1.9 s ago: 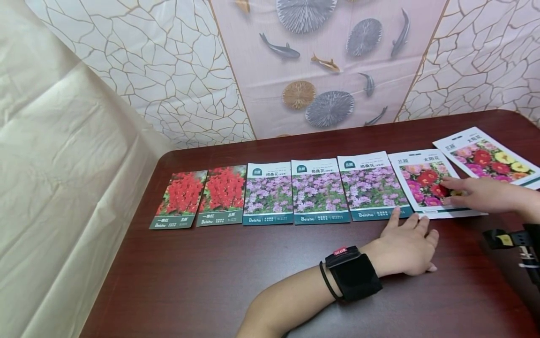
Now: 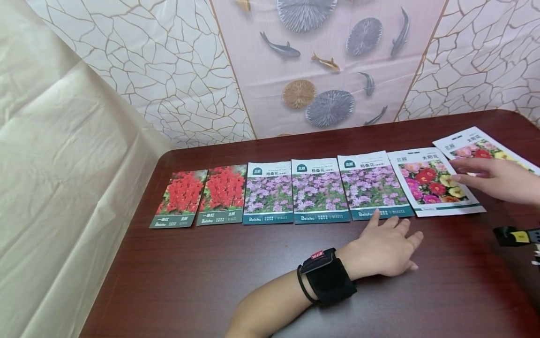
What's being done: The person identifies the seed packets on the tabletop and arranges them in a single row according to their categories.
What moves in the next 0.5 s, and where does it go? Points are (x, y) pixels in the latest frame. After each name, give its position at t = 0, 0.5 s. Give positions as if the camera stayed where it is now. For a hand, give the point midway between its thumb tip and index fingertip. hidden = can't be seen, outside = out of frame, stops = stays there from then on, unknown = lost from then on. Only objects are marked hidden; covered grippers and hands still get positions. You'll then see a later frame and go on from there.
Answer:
left hand: (426, 250) (414, 247)
right hand: (457, 168) (474, 158)

